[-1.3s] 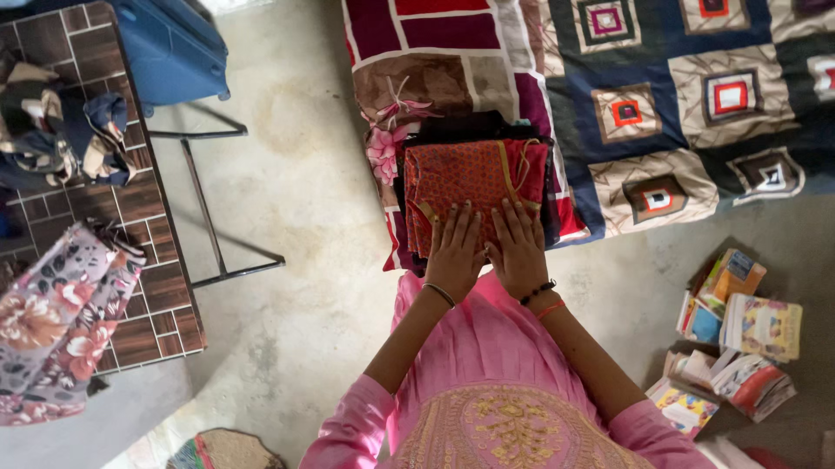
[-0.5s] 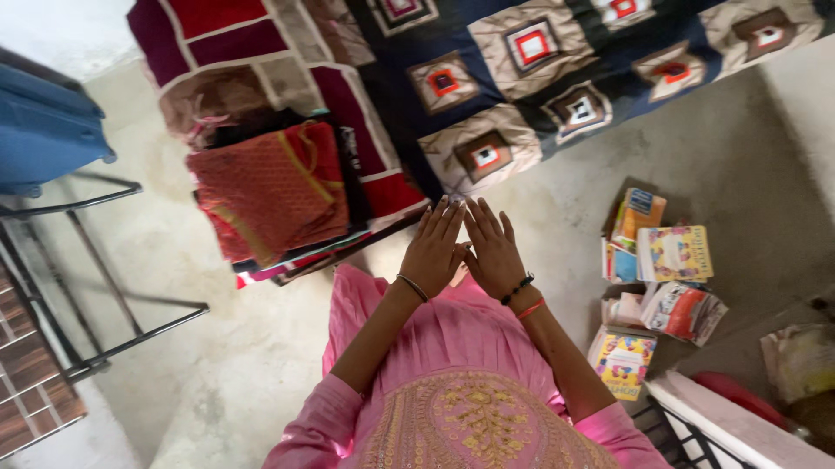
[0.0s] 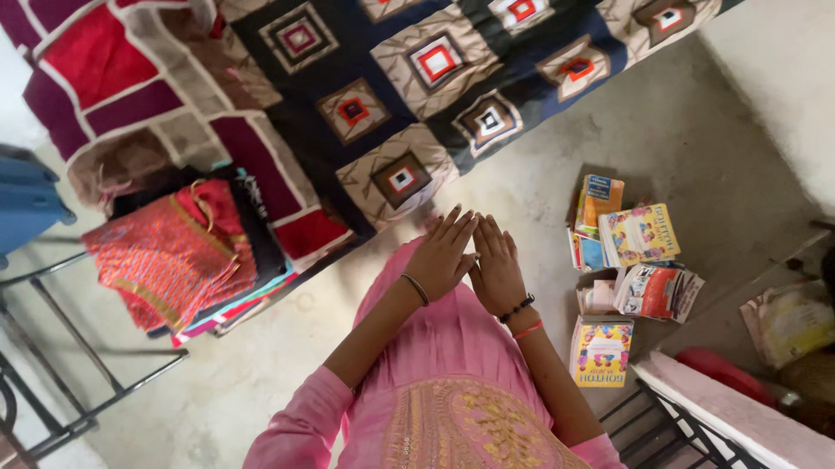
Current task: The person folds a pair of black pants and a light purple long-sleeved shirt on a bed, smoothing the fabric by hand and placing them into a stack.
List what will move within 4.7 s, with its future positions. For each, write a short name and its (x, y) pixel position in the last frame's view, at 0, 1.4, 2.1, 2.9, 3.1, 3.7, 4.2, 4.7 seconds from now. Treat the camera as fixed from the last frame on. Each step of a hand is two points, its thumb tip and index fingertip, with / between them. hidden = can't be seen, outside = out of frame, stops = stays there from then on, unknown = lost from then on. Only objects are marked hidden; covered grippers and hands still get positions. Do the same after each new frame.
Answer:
left hand: (472, 257)/(474, 217) (589, 32)/outside outside outside outside outside outside outside
right hand: (469, 261)/(477, 221) (589, 41)/outside (612, 0)/outside outside outside outside outside outside

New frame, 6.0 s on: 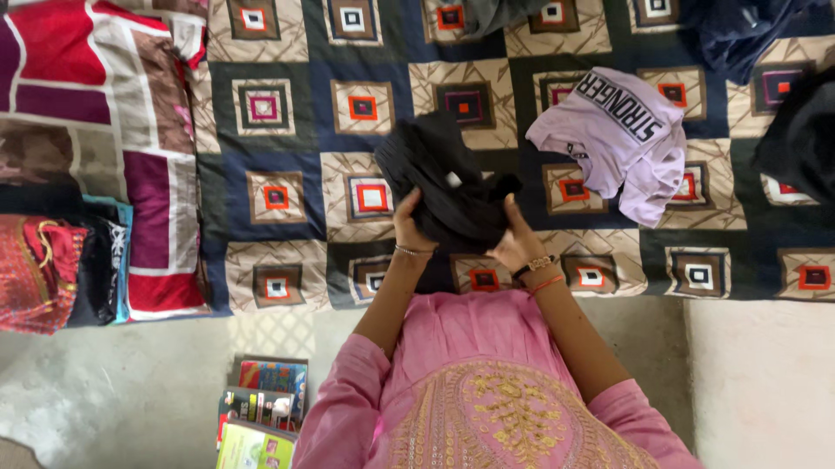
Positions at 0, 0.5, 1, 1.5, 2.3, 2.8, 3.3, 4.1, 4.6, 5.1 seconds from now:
black pants: (444, 182) (443, 227) (483, 194) (482, 198) (517, 201) (482, 191) (417, 187) (394, 194) (401, 200) (410, 215)
left hand: (415, 191)/(431, 180) (378, 204)/(396, 187) (393, 212)/(385, 186) (423, 243)/(405, 222) (460, 253)/(459, 230) (395, 231)/(387, 223) (356, 248)/(348, 246) (442, 267)/(441, 256) (427, 262)/(426, 259) (415, 271)/(413, 269)
right hand: (511, 201)/(478, 201) (484, 231)/(489, 202) (581, 214)/(596, 214) (514, 229)/(520, 217) (514, 181)/(510, 179) (437, 123)/(439, 123) (437, 242)/(431, 226) (449, 253)/(439, 239) (508, 230)/(510, 223) (584, 236)/(583, 222)

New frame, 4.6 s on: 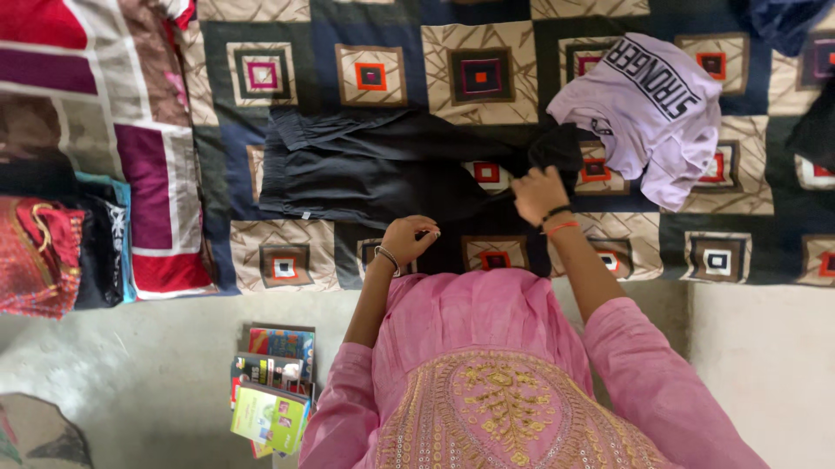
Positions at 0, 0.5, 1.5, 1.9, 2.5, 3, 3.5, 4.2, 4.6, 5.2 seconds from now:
black pants: (411, 169) (423, 186) (472, 210) (443, 205) (443, 205) (443, 205) (443, 205) (394, 203) (397, 190) (374, 197)
light purple printed shirt: (642, 115) (642, 115) (642, 115) (642, 115) (642, 115) (608, 123) (716, 123) (706, 152) stops
left hand: (436, 234)/(435, 231) (424, 243)/(421, 241) (476, 272)/(448, 252) (490, 250)/(477, 232) (501, 217)/(513, 191) (532, 204)/(532, 179) (472, 217)/(477, 185) (490, 157)/(490, 151) (522, 122)/(517, 118) (458, 101)/(457, 101)
right hand: (519, 200)/(521, 192) (599, 206)/(600, 192) (633, 251)/(626, 253) (587, 228)/(584, 204) (559, 206)/(548, 174) (610, 154)/(600, 124) (719, 159)/(752, 130) (546, 140)/(541, 140) (545, 134)/(543, 124) (597, 104)/(598, 99)

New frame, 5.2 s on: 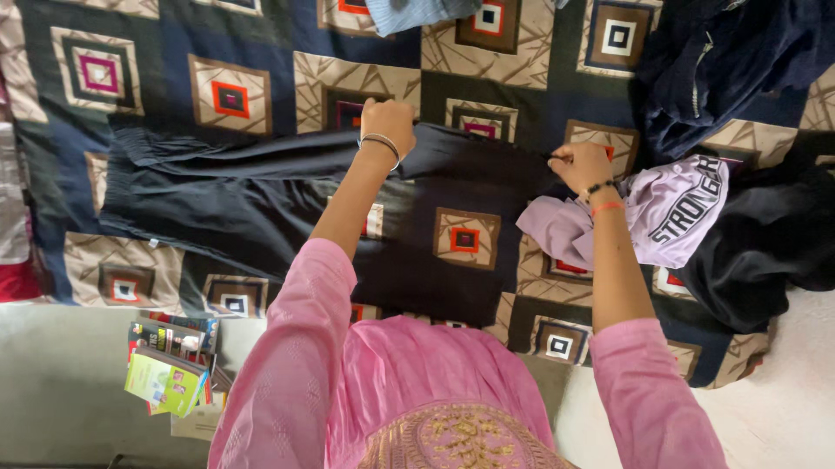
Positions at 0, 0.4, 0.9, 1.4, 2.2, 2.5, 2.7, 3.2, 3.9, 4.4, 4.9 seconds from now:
black pants: (300, 202) (303, 195) (303, 195) (303, 195) (303, 195) (388, 206) (381, 218) (384, 219) (373, 170) (372, 176) (383, 222)
left hand: (405, 121)/(404, 120) (431, 142)/(419, 103) (406, 328)/(406, 309) (394, 339)/(397, 318) (253, 276)/(236, 245) (229, 262)/(222, 239) (215, 296)/(205, 267) (248, 217)/(242, 208) (191, 89)/(211, 95) (186, 83)/(204, 89) (178, 177)/(180, 173)
right hand: (552, 160)/(556, 153) (546, 133)/(547, 117) (505, 290)/(511, 284) (480, 315)/(486, 300) (371, 311)/(361, 291) (370, 312)/(363, 287) (366, 329)/(360, 310) (373, 205)/(371, 200) (393, 108)/(398, 102) (396, 93)/(398, 86) (384, 257)/(380, 248)

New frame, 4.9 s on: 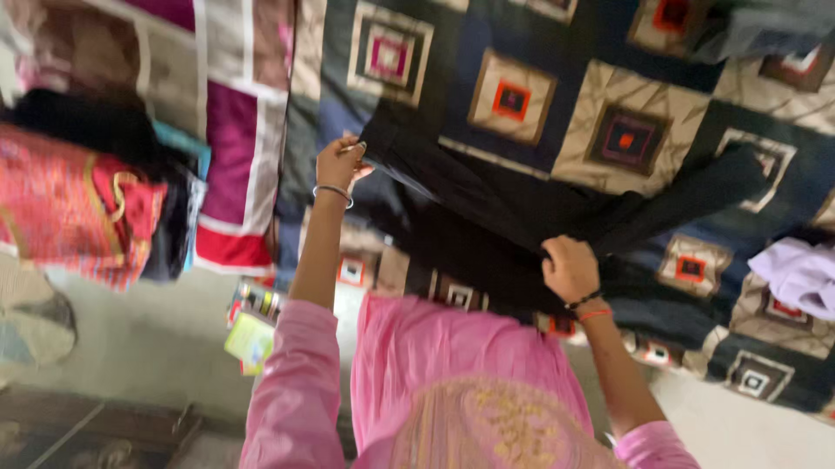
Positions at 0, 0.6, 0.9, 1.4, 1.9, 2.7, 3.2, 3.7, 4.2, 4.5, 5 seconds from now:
black pants: (528, 221) (508, 265) (503, 269) (508, 264) (519, 269) (490, 255) (472, 263) (476, 258) (469, 256) (464, 250) (463, 249)
left hand: (360, 143)/(358, 139) (348, 191)/(345, 186) (342, 193)/(337, 188) (366, 207)/(365, 217) (399, 236)/(392, 232) (457, 320)/(464, 290) (458, 305)/(453, 291) (491, 302)/(489, 281) (482, 321)/(478, 292) (485, 328)/(480, 303) (494, 333)/(490, 314)
right hand: (547, 258)/(546, 248) (509, 308)/(503, 301) (507, 311)/(500, 304) (507, 309)/(501, 299) (510, 313)/(506, 302) (611, 294)/(608, 290) (661, 320)/(657, 314) (688, 331)/(681, 322) (633, 367)/(627, 359) (641, 356)/(642, 343) (649, 313)/(652, 311)

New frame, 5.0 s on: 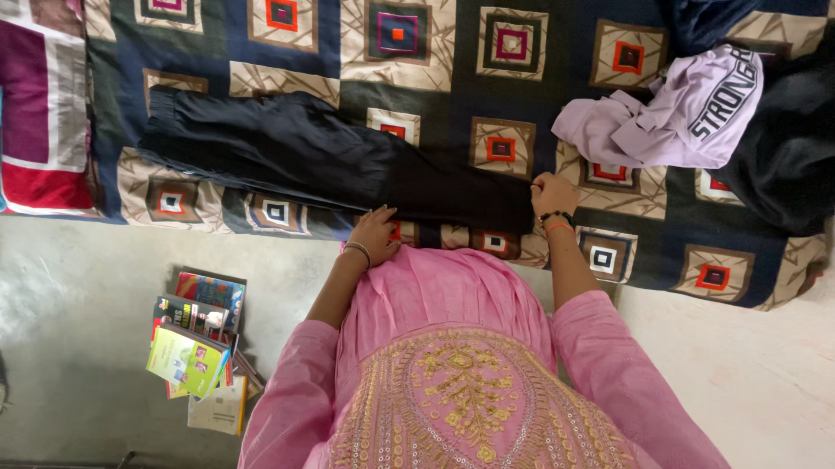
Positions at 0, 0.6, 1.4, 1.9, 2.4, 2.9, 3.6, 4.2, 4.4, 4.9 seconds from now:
black pants: (342, 163) (340, 161) (328, 167) (319, 165) (344, 147) (336, 144) (334, 145) (341, 141) (361, 111) (374, 136)
left hand: (398, 243)/(392, 228) (397, 246)/(391, 228) (428, 224)/(423, 198) (408, 198)/(409, 162) (334, 141)/(348, 120) (232, 120)/(242, 97) (237, 141)/(230, 149) (202, 111)/(195, 85) (231, 75)/(239, 59) (282, 149)/(276, 124)
right hand: (534, 186)/(537, 184) (533, 185)/(539, 183) (498, 182)/(504, 178) (465, 183)/(461, 172) (451, 191)/(447, 184) (426, 194)/(425, 185) (404, 180)/(416, 178) (454, 152)/(453, 154) (483, 110)/(479, 113) (456, 175)/(463, 167)

